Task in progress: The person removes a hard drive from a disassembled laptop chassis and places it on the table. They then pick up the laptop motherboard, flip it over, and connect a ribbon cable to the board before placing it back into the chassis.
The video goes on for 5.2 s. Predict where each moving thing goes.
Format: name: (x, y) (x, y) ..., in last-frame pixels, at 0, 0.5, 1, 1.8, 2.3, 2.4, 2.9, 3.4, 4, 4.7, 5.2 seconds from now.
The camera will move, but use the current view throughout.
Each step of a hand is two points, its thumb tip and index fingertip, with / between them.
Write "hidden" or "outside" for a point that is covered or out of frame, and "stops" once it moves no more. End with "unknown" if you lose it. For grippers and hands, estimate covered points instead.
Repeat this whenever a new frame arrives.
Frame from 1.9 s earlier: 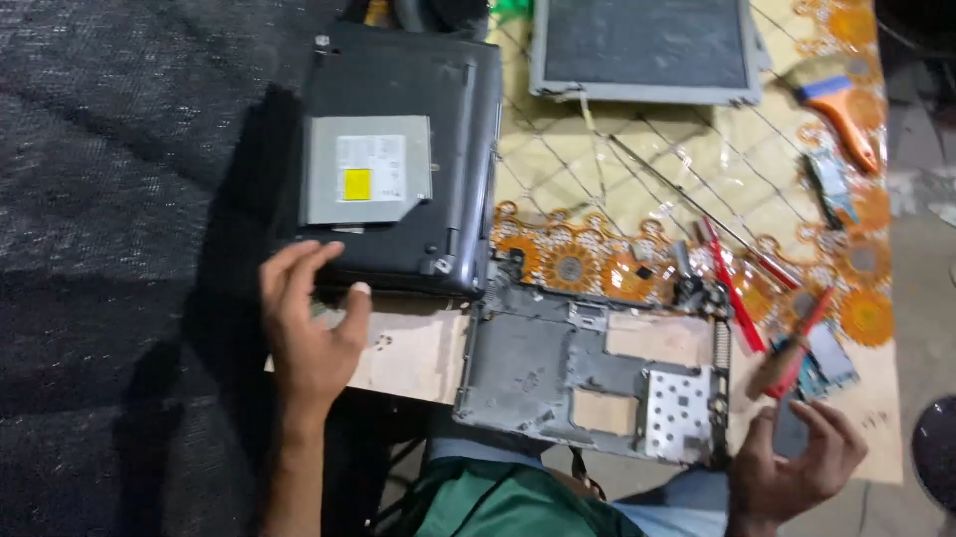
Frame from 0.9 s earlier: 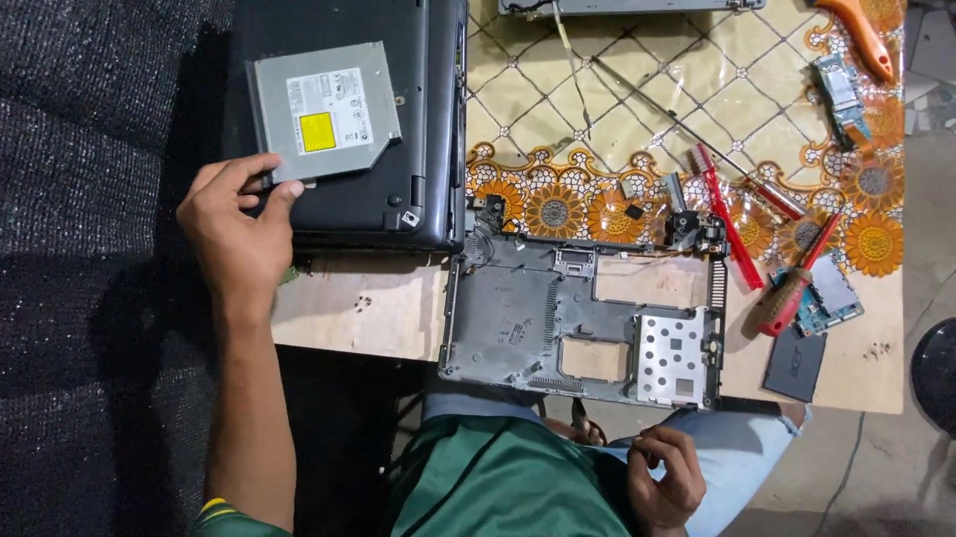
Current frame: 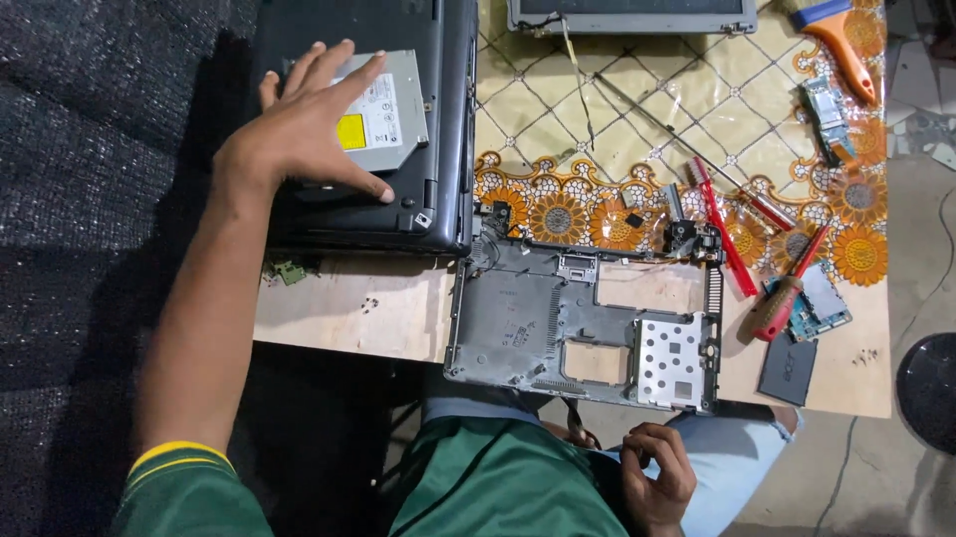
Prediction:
silver optical drive with yellow label: (363, 113) (365, 116) (452, 220) (568, 334) (544, 329) (542, 327) (544, 327) (443, 345) (385, 321) (397, 319) (401, 320)
gray laptop bottom chassis: (586, 324) (586, 324) (586, 324) (586, 324) (586, 324) (586, 324) (586, 324) (586, 324) (563, 309) stops
left hand: (384, 203)/(378, 55) (374, 192)/(375, 37) (445, 300)/(476, 147) (467, 317)/(454, 279) (475, 287)/(474, 267) (472, 277)/(469, 264) (443, 294)/(442, 273) (391, 342)/(405, 312) (339, 323)/(345, 300) (354, 315)/(360, 292) (357, 311)/(369, 298)
right hand: (630, 437)/(626, 444) (628, 442)/(627, 446) (636, 434)/(638, 434) (605, 356)/(629, 323) (584, 346)/(604, 312) (581, 344)/(602, 309) (584, 343)/(602, 307) (493, 383)/(513, 329) (500, 408)/(497, 378) (510, 397)/(504, 388) (514, 401)/(508, 394)

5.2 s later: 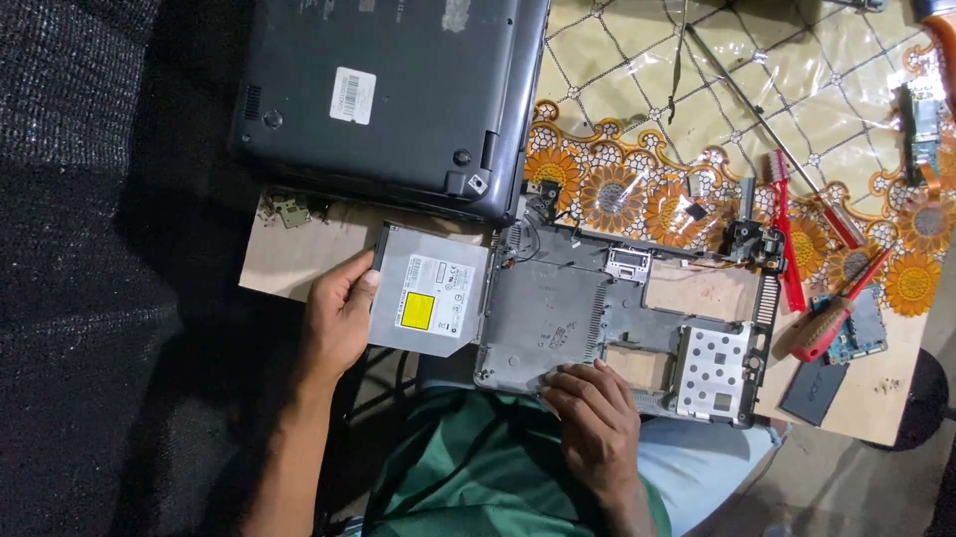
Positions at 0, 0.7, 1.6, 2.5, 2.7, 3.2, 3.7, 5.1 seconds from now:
silver optical drive with yellow label: (427, 292) (426, 296) (438, 301) (471, 303) (502, 316) (524, 312) (537, 312) (540, 314)
left hand: (376, 274)/(390, 259) (376, 276)/(387, 265) (386, 278)/(397, 263) (414, 287)/(412, 255) (451, 289)/(448, 262) (480, 304)/(464, 268) (486, 308)/(476, 272) (488, 306)/(478, 283)
right hand: (548, 401)/(541, 392) (566, 405)/(548, 397) (569, 405)/(552, 399) (560, 399)/(550, 394) (559, 405)/(544, 395) (543, 392)/(535, 384) (545, 388)/(538, 381) (552, 386)/(563, 372)

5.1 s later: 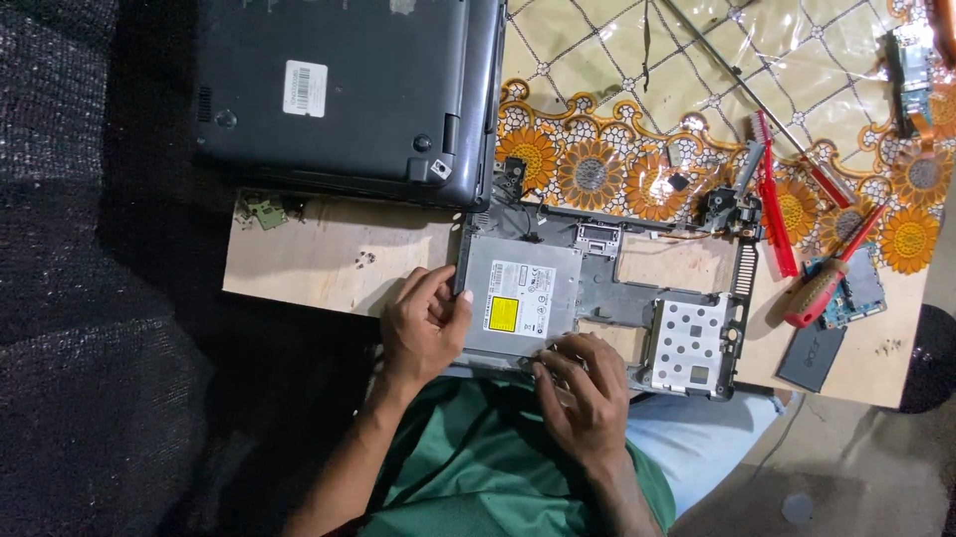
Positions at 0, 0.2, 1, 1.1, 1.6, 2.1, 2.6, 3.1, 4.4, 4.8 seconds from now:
left hand: (466, 294)/(456, 272) (466, 292)/(454, 270) (463, 291)/(457, 270) (461, 292)/(456, 267) (467, 292)/(455, 267) (469, 291)/(457, 266) (470, 293)/(457, 268) (468, 291)/(457, 266) (431, 254)/(433, 256) (430, 252)/(430, 262)
right hand: (536, 370)/(547, 355) (538, 373)/(549, 357) (553, 369)/(562, 352) (552, 368)/(558, 352) (548, 371)/(556, 351) (549, 369)/(554, 348) (552, 366)/(557, 346) (551, 361)/(555, 344) outside outside

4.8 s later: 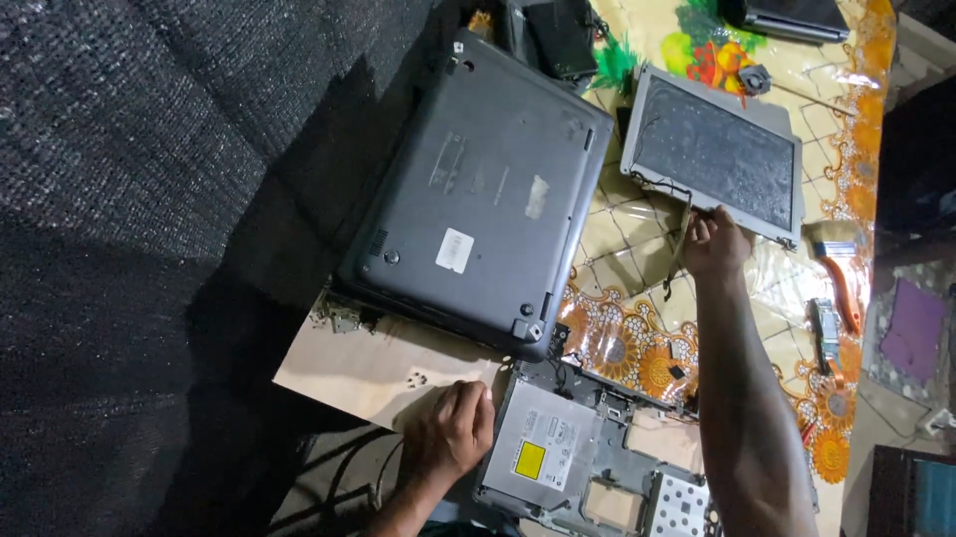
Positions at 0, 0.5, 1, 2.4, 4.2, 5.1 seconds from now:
gray-framed laptop screen: (714, 154) (726, 159) (812, 147) hidden (344, 223) (337, 175)
right hand: (717, 210)/(709, 211) (732, 215)/(730, 214) (831, 227)/(828, 226) (666, 355)/(655, 341) unknown

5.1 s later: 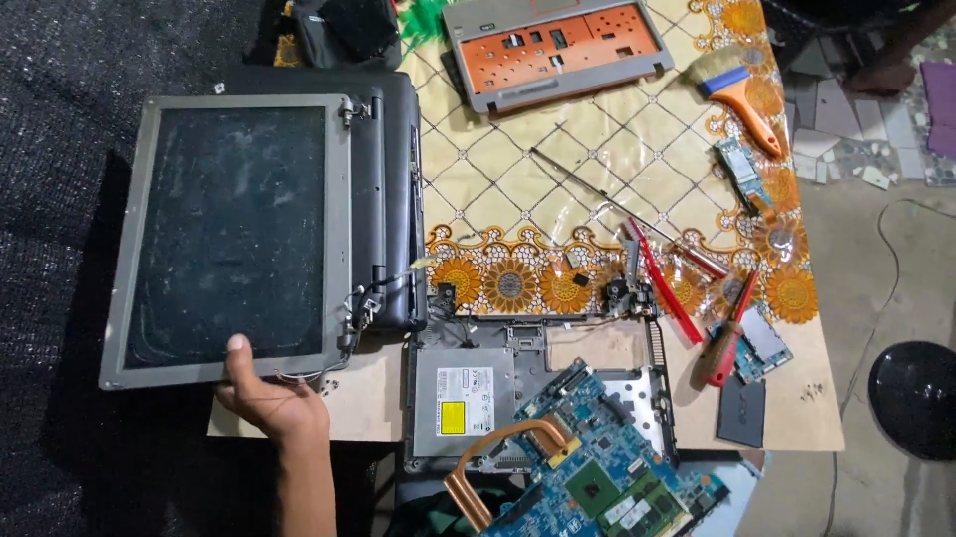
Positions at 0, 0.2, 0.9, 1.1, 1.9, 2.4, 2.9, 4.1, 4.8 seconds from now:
blue motherboard with copper heat pipe: hidden (611, 467) (592, 511) (590, 485) (553, 395) (525, 374) (533, 374) (625, 437) (596, 470)
left hand: (232, 345)/(227, 357) (269, 408)/(297, 397) (506, 462)/(529, 449) (488, 467)/(511, 443) (492, 481)/(484, 423) (436, 457)/(428, 405) (442, 459)/(430, 410) (489, 456)/(484, 445) (490, 424)/(491, 382)

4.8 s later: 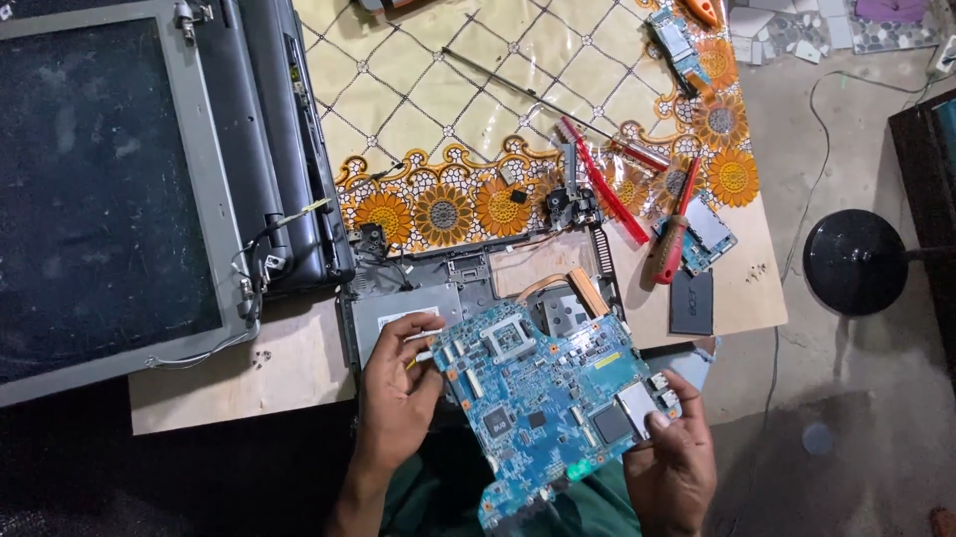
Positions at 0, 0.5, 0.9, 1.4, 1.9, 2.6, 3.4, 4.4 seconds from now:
blue motherboard with copper heat pipe: (548, 400) (565, 366) (546, 347) (543, 334) (558, 353) (569, 458) (524, 443) (514, 364)
left hand: (442, 367)/(435, 324) (493, 398)/(472, 337) (518, 438)/(477, 343) (507, 427)/(493, 362) (505, 426)/(445, 326) (456, 501)/(504, 478) (475, 450)/(485, 423) (500, 304)/(508, 294)
right hand: (655, 417)/(669, 374) (663, 404)/(684, 368) (637, 392)/(661, 356) (626, 385)/(652, 349) (636, 410)/(664, 372) (662, 454)/(642, 426) (665, 460)/(635, 434) (544, 254)/(543, 250)

